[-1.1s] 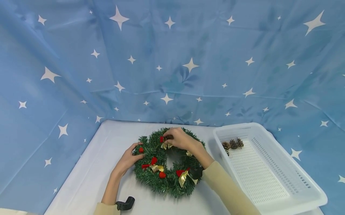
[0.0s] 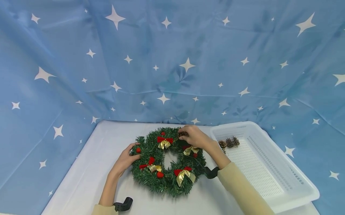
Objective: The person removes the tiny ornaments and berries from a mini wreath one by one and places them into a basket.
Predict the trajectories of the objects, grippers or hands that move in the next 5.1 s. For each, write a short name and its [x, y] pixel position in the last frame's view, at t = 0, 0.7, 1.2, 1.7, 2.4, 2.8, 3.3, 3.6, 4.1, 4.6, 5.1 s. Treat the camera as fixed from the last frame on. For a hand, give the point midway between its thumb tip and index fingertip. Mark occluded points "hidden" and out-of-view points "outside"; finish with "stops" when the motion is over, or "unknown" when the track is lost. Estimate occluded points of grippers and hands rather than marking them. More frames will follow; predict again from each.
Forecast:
brown pine cone: [183, 134] [193, 133] [202, 133] [214, 133] [228, 140] [231, 143] [231, 146] [229, 147] [229, 148] [229, 149] [231, 152]
right hand: [181, 136] [192, 136] [201, 136] [212, 136] [227, 140] [230, 145] [231, 148] [230, 150] [229, 151] [229, 148] [228, 144]

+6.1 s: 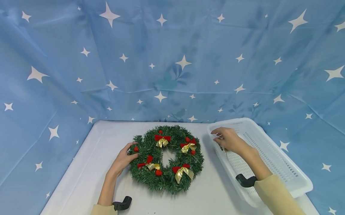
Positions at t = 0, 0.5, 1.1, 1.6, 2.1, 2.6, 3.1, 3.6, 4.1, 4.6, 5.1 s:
small red berry ornament: [194, 152] [194, 152] [194, 152] [193, 153] [193, 152] [193, 151] [195, 149] [198, 146] [204, 143] [210, 140] [214, 139]
right hand: [216, 137] [208, 142] [199, 150] [195, 153] [195, 154] [196, 154] [196, 151] [199, 149] [206, 145] [211, 142] [216, 140]

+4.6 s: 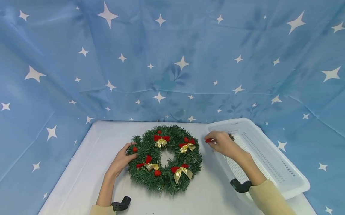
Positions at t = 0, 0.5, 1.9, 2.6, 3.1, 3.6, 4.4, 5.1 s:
small red berry ornament: [208, 140] [213, 139] [227, 140] [234, 142] [235, 143] [234, 146] stops
right hand: [209, 142] [214, 140] [228, 141] [235, 144] [237, 144] [237, 147] [238, 147] [237, 140]

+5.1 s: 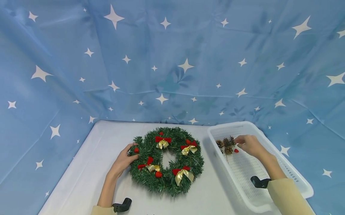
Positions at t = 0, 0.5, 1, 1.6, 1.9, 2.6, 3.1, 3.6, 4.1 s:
right hand: [239, 143] [234, 139] [225, 138] [212, 138] [206, 139] [195, 140] [190, 140] stops

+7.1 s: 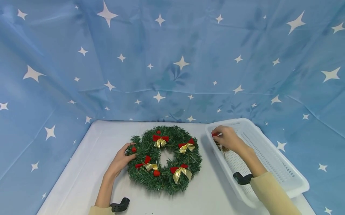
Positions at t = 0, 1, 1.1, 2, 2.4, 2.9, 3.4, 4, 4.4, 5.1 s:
small red berry ornament: [216, 134] [232, 137] [233, 137] [237, 141] [236, 143] [236, 145] stops
right hand: [215, 136] [233, 138] [234, 139] [238, 143] [238, 144] [238, 146] [238, 146] [236, 142] [231, 138] [215, 132]

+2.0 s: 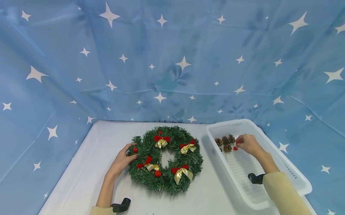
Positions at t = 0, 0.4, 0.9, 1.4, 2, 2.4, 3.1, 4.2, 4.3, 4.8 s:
right hand: [240, 144] [240, 145] [240, 147] [239, 147] [237, 143] [232, 139] [217, 132] [197, 131] [195, 131] [186, 131]

